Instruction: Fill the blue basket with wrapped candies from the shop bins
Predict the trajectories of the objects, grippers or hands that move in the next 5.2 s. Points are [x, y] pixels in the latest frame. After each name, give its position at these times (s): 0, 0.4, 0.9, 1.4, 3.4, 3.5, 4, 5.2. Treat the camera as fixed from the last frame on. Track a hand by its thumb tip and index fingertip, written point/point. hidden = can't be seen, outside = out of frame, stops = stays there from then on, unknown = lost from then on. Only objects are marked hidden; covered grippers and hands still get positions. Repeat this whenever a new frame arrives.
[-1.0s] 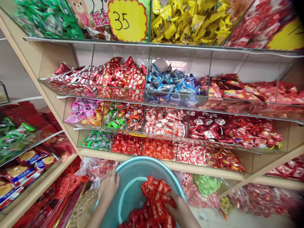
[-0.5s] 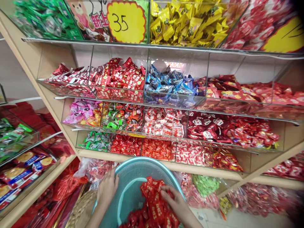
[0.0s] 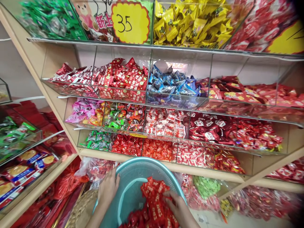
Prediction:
handful of red wrapped candies: hidden hidden hidden hidden [161, 152] [161, 152] [164, 152] [172, 187]
right hand: [165, 197]/[163, 196] [167, 173]/[165, 169] [150, 153]/[160, 150] [149, 158]/[159, 150] [158, 147]/[160, 147] [159, 146]/[161, 147] [163, 146]/[165, 147] [169, 189]/[168, 189]

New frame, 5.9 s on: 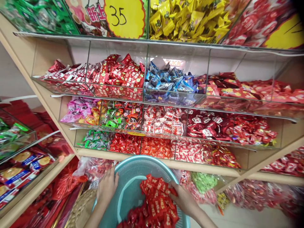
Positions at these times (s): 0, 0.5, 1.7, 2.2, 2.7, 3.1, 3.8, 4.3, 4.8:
handful of red wrapped candies: [172, 191] [174, 189] [172, 190] [171, 189] [173, 179] [170, 186] [175, 177] [168, 191] hidden
right hand: [173, 195]/[169, 190] [170, 175]/[169, 180] [168, 195]/[169, 191] [171, 173]/[167, 178] [171, 186]/[168, 173] [171, 191]/[164, 180] [173, 178]/[172, 168] [169, 191]/[165, 181] [164, 160]/[162, 153]

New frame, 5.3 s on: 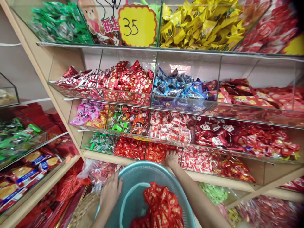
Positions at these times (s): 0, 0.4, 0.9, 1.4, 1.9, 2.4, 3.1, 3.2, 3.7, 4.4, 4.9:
handful of red wrapped candies: hidden hidden hidden hidden hidden hidden [171, 156] [172, 161] [158, 186] [155, 184] [155, 187]

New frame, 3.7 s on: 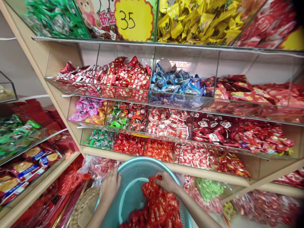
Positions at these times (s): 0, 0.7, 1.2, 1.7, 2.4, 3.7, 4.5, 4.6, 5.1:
right hand: [155, 181]/[156, 183] [152, 182]/[153, 179] [154, 185]/[154, 183] [152, 172]/[154, 177] [156, 181]/[149, 178] [163, 181]/[158, 182] [161, 178]/[158, 174] [162, 168]/[159, 164] [157, 157]/[167, 154]

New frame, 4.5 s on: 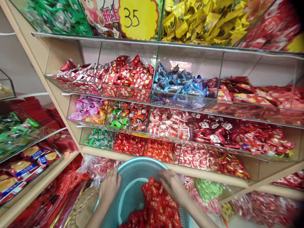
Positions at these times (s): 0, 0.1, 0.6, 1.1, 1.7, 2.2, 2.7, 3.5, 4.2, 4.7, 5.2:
handful of red wrapped candies: hidden hidden hidden hidden hidden hidden hidden [166, 151] [169, 151] [170, 177] [169, 196]
right hand: [162, 179]/[158, 175] [162, 169]/[159, 165] [157, 157]/[167, 154] unknown

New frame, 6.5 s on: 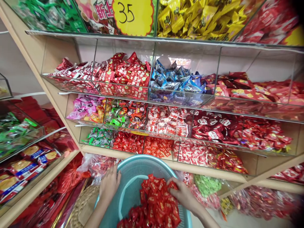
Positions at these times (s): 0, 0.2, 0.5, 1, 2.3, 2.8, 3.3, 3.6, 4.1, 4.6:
handful of red wrapped candies: [171, 187] [169, 189] [169, 196] hidden hidden hidden hidden hidden hidden hidden
right hand: [172, 190]/[169, 187] [169, 191]/[166, 189] [173, 203]/[169, 197] [167, 178]/[167, 183] [165, 187]/[164, 189] [169, 177]/[162, 176] [167, 194]/[161, 183] [170, 201]/[161, 189] [168, 176]/[163, 169] [152, 155]/[151, 141]

